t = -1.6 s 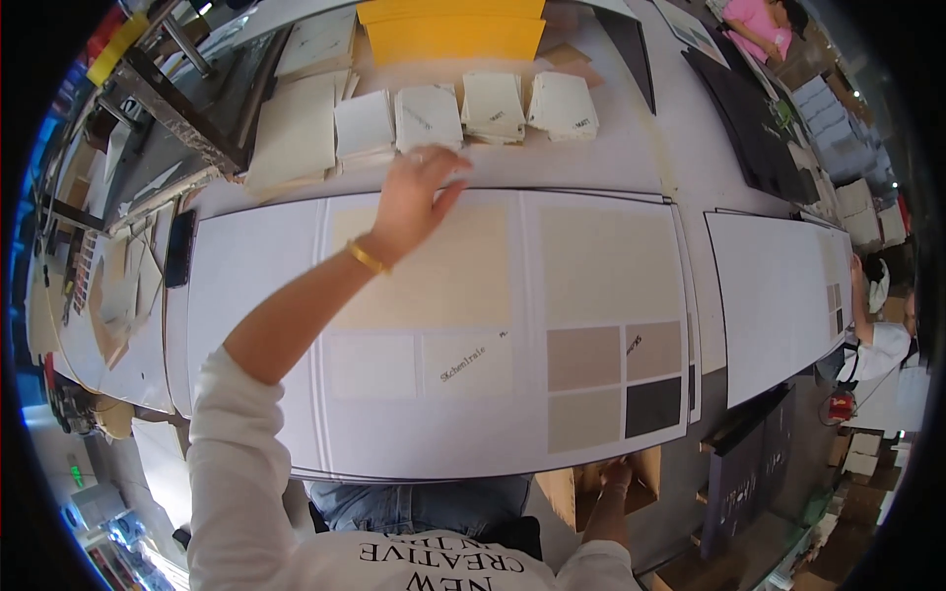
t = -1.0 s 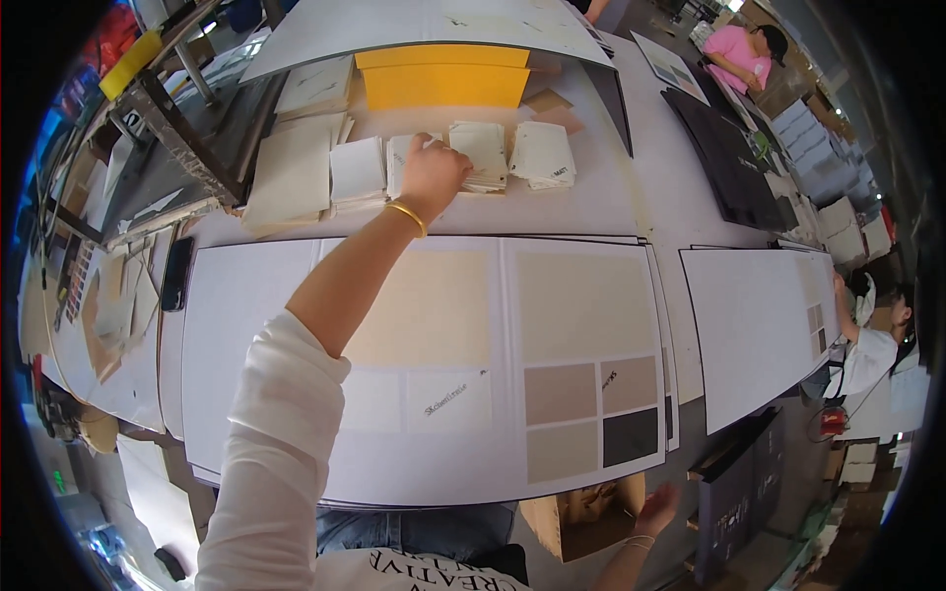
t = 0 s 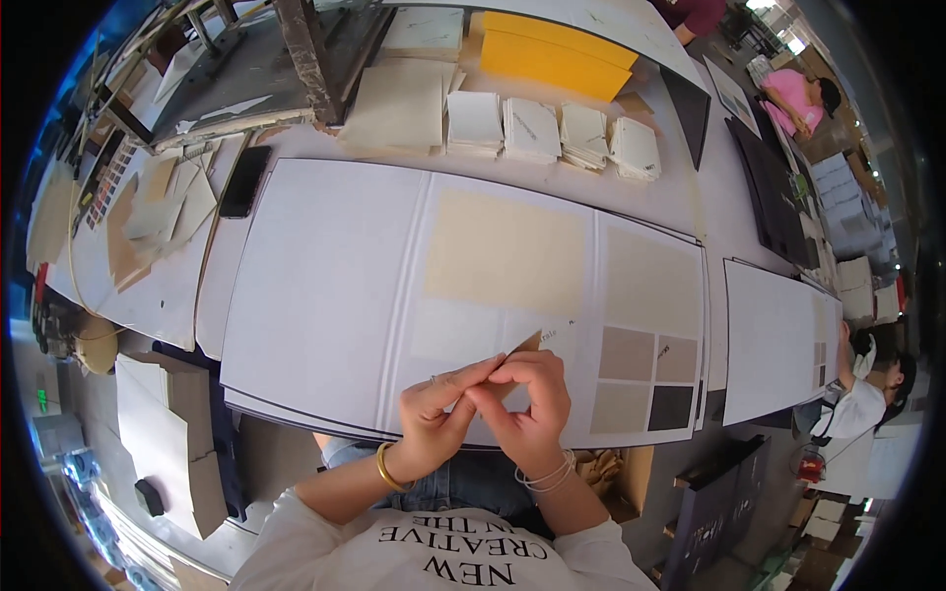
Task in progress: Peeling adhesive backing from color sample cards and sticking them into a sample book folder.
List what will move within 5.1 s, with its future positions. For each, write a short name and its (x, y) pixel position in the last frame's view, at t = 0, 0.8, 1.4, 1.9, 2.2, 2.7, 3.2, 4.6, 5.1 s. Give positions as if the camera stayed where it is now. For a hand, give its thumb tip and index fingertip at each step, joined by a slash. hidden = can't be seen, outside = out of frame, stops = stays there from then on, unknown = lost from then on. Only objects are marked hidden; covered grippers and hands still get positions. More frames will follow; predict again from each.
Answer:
small cream MATT sample card: (514, 362) (504, 380) (464, 464) (461, 474) (461, 476) (467, 451) (456, 403) (451, 394) (450, 393)
left hand: (477, 383)/(492, 360) (473, 401)/(489, 373) (471, 447)/(477, 439) (473, 451)/(477, 434) (470, 451)/(468, 442) (420, 444)/(407, 441) (397, 439)/(385, 417) (410, 455)/(423, 426) (434, 457)/(437, 410)
right hand: (475, 385)/(496, 381) (476, 400)/(493, 393) (488, 447)/(484, 448) (508, 426)/(503, 439) (507, 420)/(494, 432) (492, 449)/(508, 447) (504, 401)/(509, 409) (496, 392)/(503, 397) (495, 394)/(505, 400)

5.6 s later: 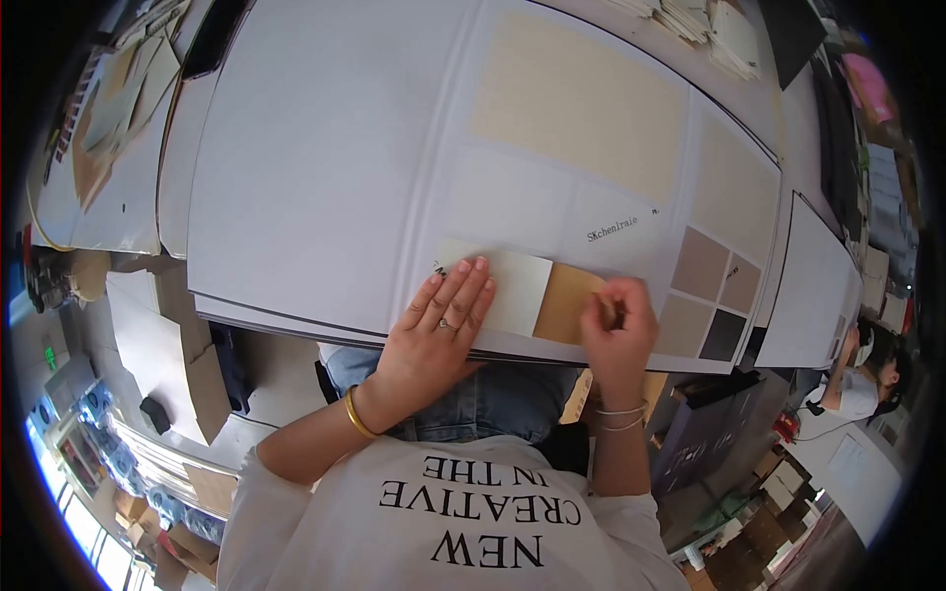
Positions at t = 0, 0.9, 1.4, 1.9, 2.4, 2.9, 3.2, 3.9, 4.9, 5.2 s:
small cream MATT sample card: (736, 34) (736, 34) (736, 34) (736, 34) (736, 34) (844, 104) (616, 359) (633, 314) stops
brown backing paper: (568, 304) (660, 382) hidden hidden hidden hidden hidden hidden hidden hidden
left hand: (475, 363)/(488, 281) (468, 348)/(508, 321) (469, 349)/(505, 314) (396, 354)/(418, 309) (404, 355)/(421, 322) (417, 373)/(395, 347) (574, 386)/(587, 326) (562, 325)/(594, 296) (575, 337)/(605, 305) (567, 330)/(604, 301)
right hand: (594, 296)/(605, 293) (667, 384)/(665, 385) (741, 388)/(744, 389) (730, 74)/(743, 55) (749, 65)/(747, 59) (859, 146)/(849, 138) (623, 354)/(668, 341) (567, 328)/(599, 327) (577, 332)/(603, 331) (581, 335)/(600, 333)

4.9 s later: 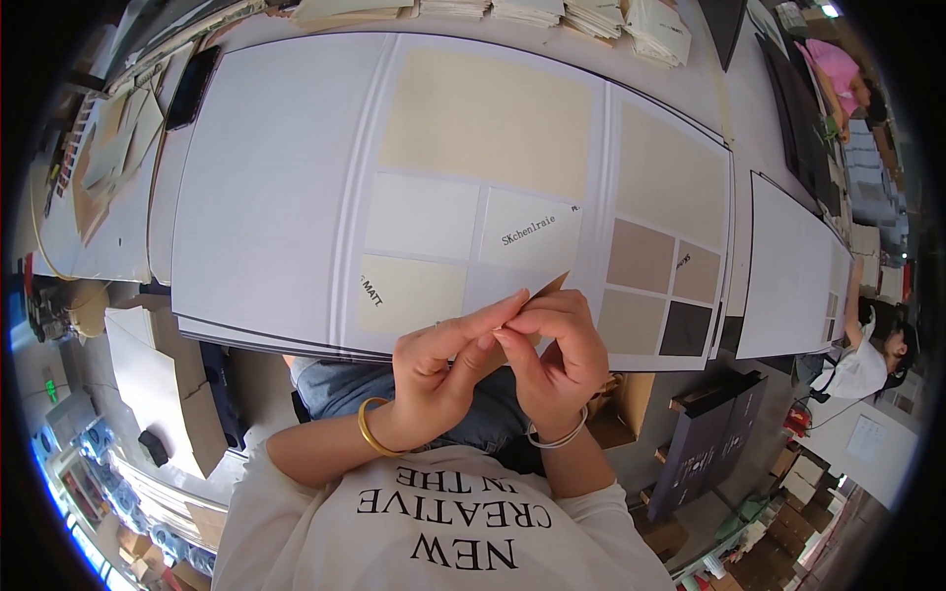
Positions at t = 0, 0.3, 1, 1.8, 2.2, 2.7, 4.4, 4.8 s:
small cream MATT sample card: (529, 307) (527, 303) (502, 372) (504, 365) (536, 316) (526, 314) (520, 311) (515, 314)
brown backing paper: hidden hidden (514, 354) (554, 416) (550, 365) (541, 361) (577, 332) (624, 336)
left hand: (491, 333)/(512, 297) (486, 329)/(512, 293) (488, 348)/(499, 349) (426, 345)/(428, 337) (442, 371)/(447, 313) (444, 371)/(470, 355) (484, 377)/(509, 316) (525, 390)/(545, 303)
right hand: (491, 327)/(514, 323) (496, 331)/(510, 325) (516, 353)/(525, 346) (555, 375)/(552, 362) (576, 324)/(575, 318) (565, 323)/(564, 318) (588, 318)/(597, 314) (643, 328)/(662, 334)

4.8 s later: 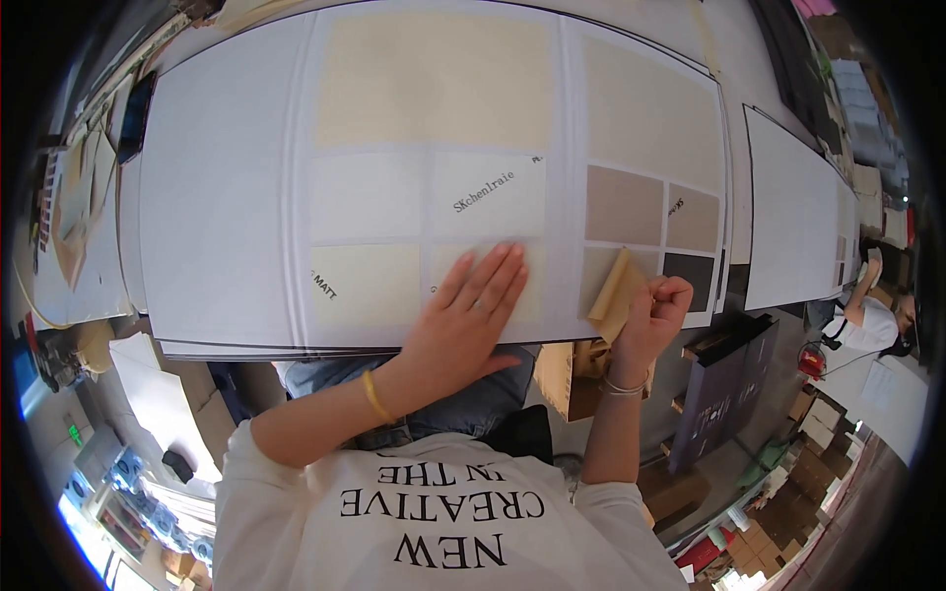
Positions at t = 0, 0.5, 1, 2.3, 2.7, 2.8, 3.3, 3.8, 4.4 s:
brown backing paper: (616, 294) (700, 343) hidden hidden hidden hidden hidden hidden hidden
open white sample book folder: (798, 210) (798, 210) (798, 210) (809, 231) (662, 206) (595, 194) (435, 171) (425, 175) (395, 144)
left hand: (512, 365)/(520, 269) (511, 348)/(536, 295) (495, 354)/(527, 344) (572, 348)/(607, 291) (396, 276)/(413, 197) (239, 300)/(260, 212) (167, 293)/(162, 276) (159, 287)/(145, 260) (224, 44)/(229, 8)
right hand: (638, 284)/(659, 289) (704, 346)/(704, 345) (696, 343)/(674, 325) (771, 337)/(760, 357) (614, 355)/(594, 330) (671, 325)/(656, 307) (535, 383)/(522, 398) unknown

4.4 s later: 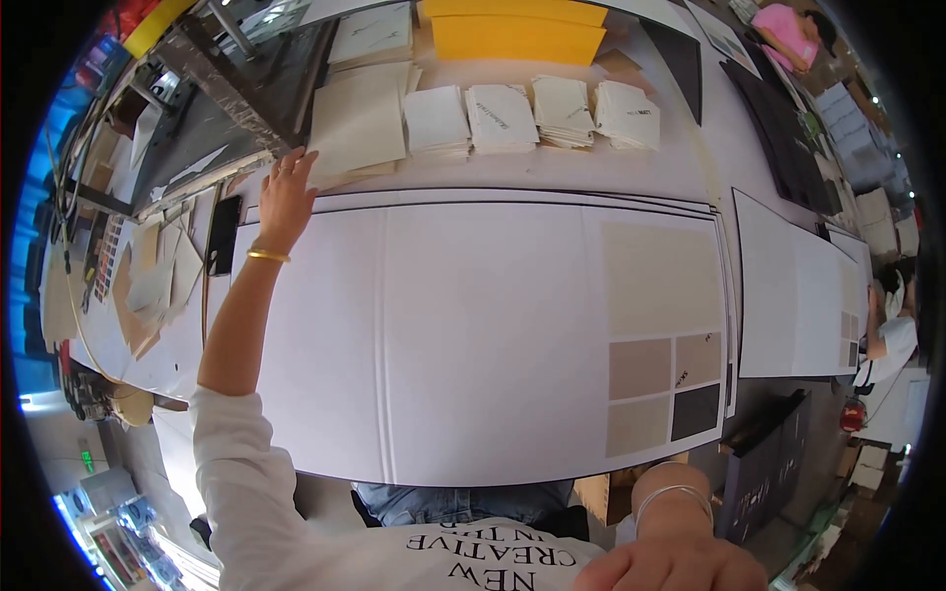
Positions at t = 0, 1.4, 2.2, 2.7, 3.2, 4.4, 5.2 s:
large cream sample sheet: (358, 120) (530, 387) (531, 402) (534, 403) (536, 403) (548, 393) (544, 390)
left hand: (309, 189)/(313, 156) (484, 378)/(499, 341) (478, 396)/(504, 358) (484, 405)/(507, 367) (481, 405)/(505, 358) (482, 392)/(499, 346) (483, 389)/(501, 342)
right hand: outside (474, 379)/(498, 373) (496, 387)/(507, 387) (489, 399)/(507, 392) (492, 395)/(507, 390) (496, 388)/(503, 383) (494, 384)/(504, 380)

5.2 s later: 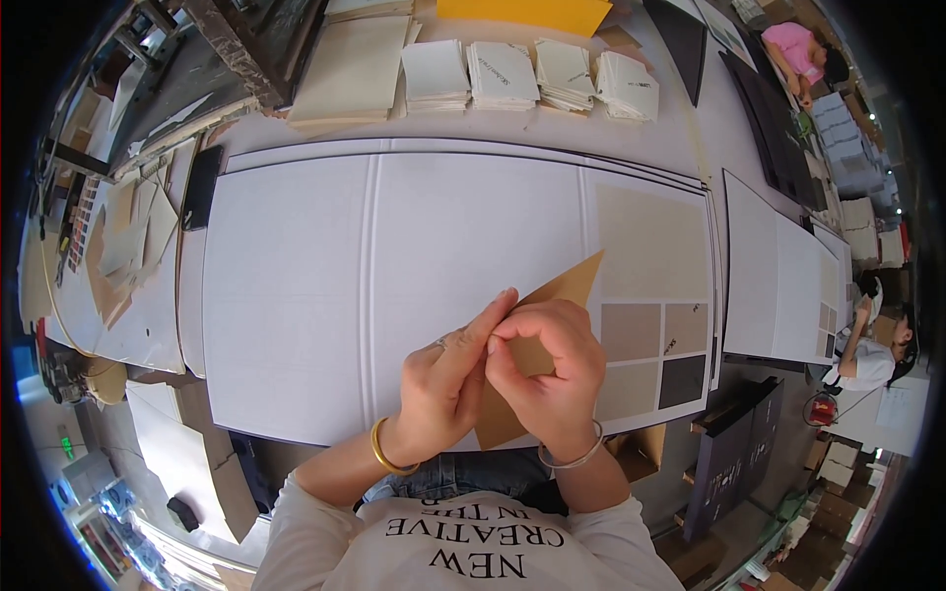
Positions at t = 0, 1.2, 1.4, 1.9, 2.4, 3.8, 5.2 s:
large cream sample sheet: (532, 352) (522, 348) (524, 349) (536, 414) (498, 433) (472, 349) (511, 237)
left hand: (478, 344)/(502, 292) (475, 344)/(497, 294) (476, 344)/(500, 297) (493, 375)/(501, 379) (478, 378)/(469, 386) (336, 310)/(319, 302) (406, 367)/(415, 314)
right hand: (493, 337)/(506, 332) (489, 338)/(499, 332) (501, 334)/(505, 330) (554, 364)/(546, 365) (496, 371)/(510, 345) (595, 366)/(608, 362) (595, 245)/(590, 237)

